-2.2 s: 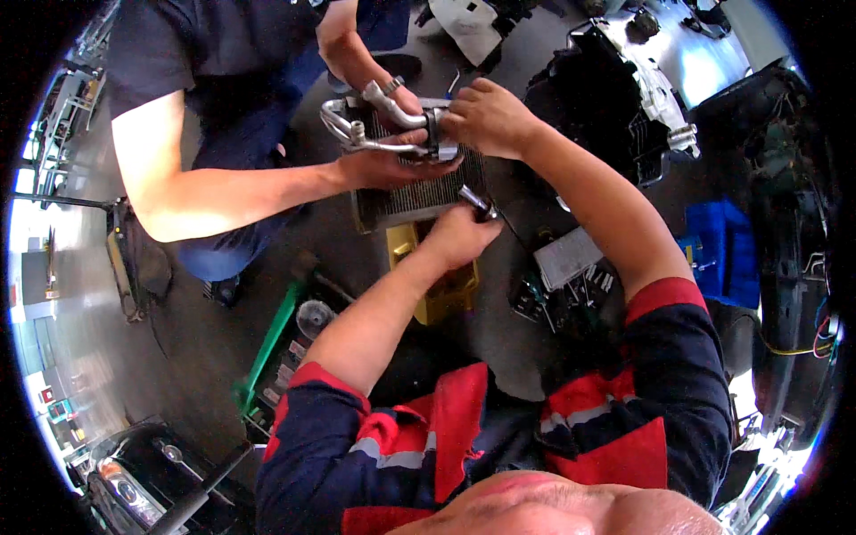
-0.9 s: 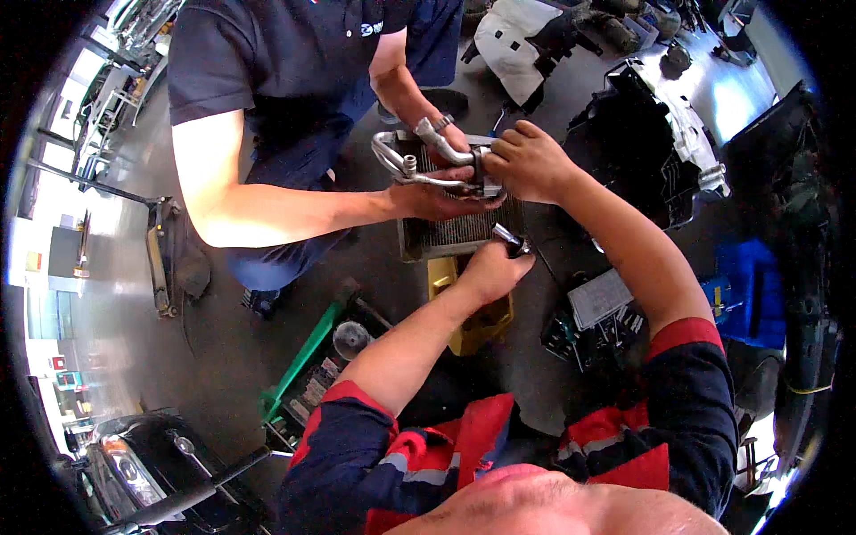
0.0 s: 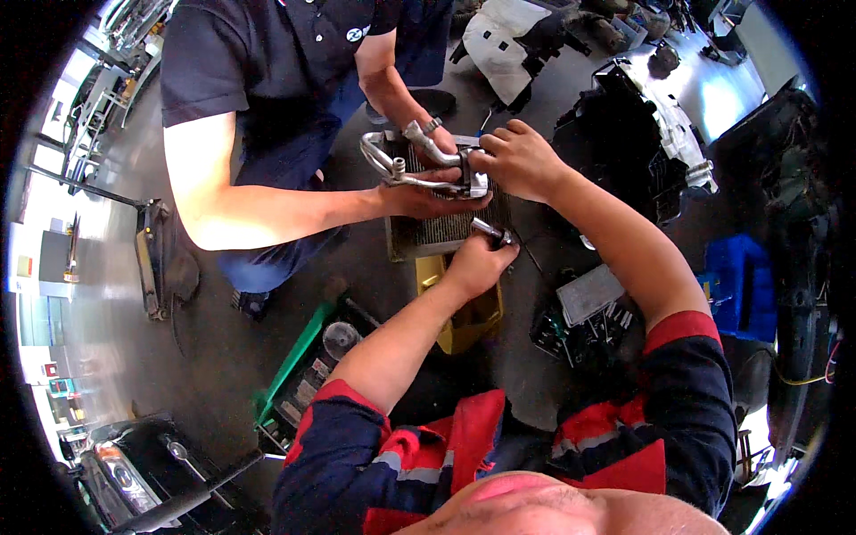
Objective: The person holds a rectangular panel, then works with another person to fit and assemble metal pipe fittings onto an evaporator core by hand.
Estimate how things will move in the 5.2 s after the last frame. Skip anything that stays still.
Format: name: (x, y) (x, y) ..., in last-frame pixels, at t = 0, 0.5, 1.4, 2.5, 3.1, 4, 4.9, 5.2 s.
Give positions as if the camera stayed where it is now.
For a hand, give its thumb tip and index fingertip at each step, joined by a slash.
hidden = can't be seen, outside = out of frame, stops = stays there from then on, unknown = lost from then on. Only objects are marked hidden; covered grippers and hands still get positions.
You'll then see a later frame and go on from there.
chrome ratchet wrench with socket: (496, 234) (502, 236) (500, 240) (505, 240) (505, 238) (512, 232) (537, 221) (532, 223)
left hand: (518, 249)/(513, 247) (521, 255)/(514, 254) (524, 254)/(513, 250) (524, 256)/(514, 253) (522, 252)/(512, 251) (530, 245)/(522, 252) (536, 289)/(534, 264) (518, 239)/(503, 224)
right hand: (490, 173)/(480, 160) (488, 174)/(481, 162) (495, 176)/(486, 168) (485, 179)/(480, 168) (488, 178)/(485, 167) (493, 185)/(489, 176) (544, 214)/(534, 208) (541, 227)/(530, 220)

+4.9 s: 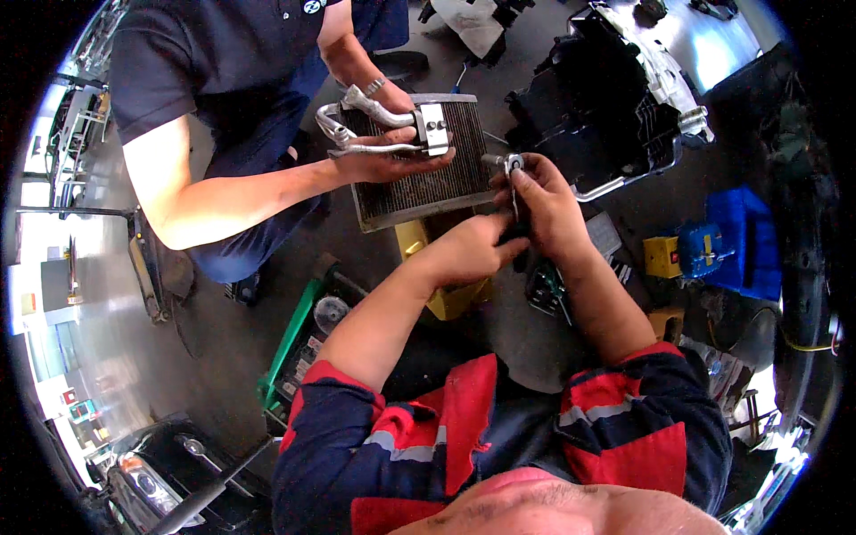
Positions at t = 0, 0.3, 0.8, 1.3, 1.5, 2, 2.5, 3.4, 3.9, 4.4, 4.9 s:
chrome ratchet wrench with socket: (514, 177) (506, 178) (496, 129) (461, 122) (471, 119) (464, 129) (464, 137) (450, 110) (452, 115) (456, 129) (457, 113)
left hand: (518, 249)/(515, 222) (491, 196)/(473, 182) (463, 168)/(472, 179) (393, 154)/(400, 149) (381, 149)/(386, 147) (379, 140)/(395, 143) (376, 136)/(388, 140) (385, 134)/(401, 135) (394, 135)/(408, 134) (393, 134)/(401, 133) (387, 163)/(388, 158)
right hand: (519, 168)/(509, 162) (516, 182)/(506, 175) (489, 150)/(486, 124) (472, 127)/(457, 105) (481, 133)/(478, 116) (478, 138)/(476, 128) (482, 142)/(476, 128) (466, 126)/(467, 120) (479, 125)/(473, 116) (473, 132)/(458, 115) (476, 113)/(446, 93)

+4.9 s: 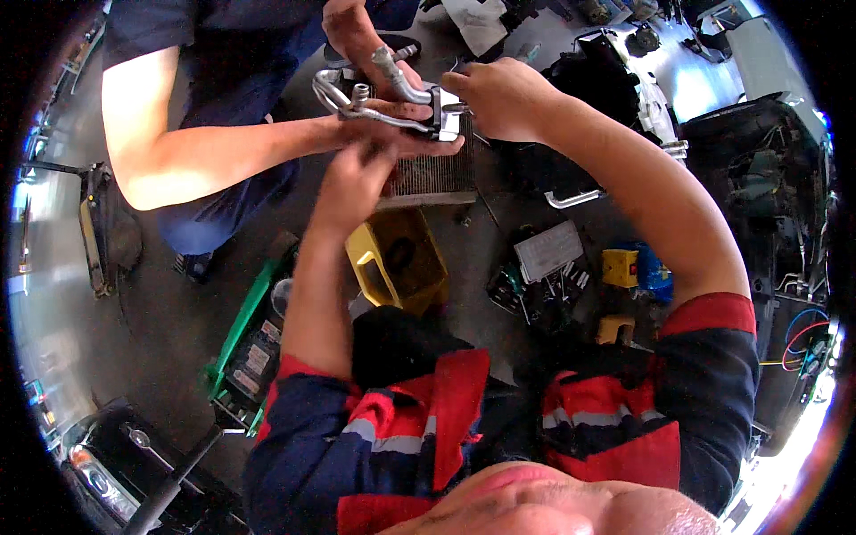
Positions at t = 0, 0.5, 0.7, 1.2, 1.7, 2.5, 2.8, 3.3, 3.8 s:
chrome ratchet wrench with socket: (460, 108) (460, 109) (464, 105) (476, 106) (470, 46) (477, 104) (469, 104) (536, 193) (512, 301)
left hand: (382, 148)/(380, 143) (358, 162)/(350, 153) (359, 165)/(352, 156) (359, 166)/(354, 158) (357, 164)/(351, 155) (360, 169)/(357, 158) (356, 170)/(350, 165) (391, 176)/(427, 179) (408, 240)/(441, 257)
right hand: (480, 111)/(453, 86) (476, 108)/(450, 84) (475, 113)/(453, 86) (488, 114)/(463, 95) (475, 94)/(449, 92) (485, 114)/(467, 93) (476, 108)/(467, 88) (527, 208)/(533, 188) (529, 302)/(525, 296)

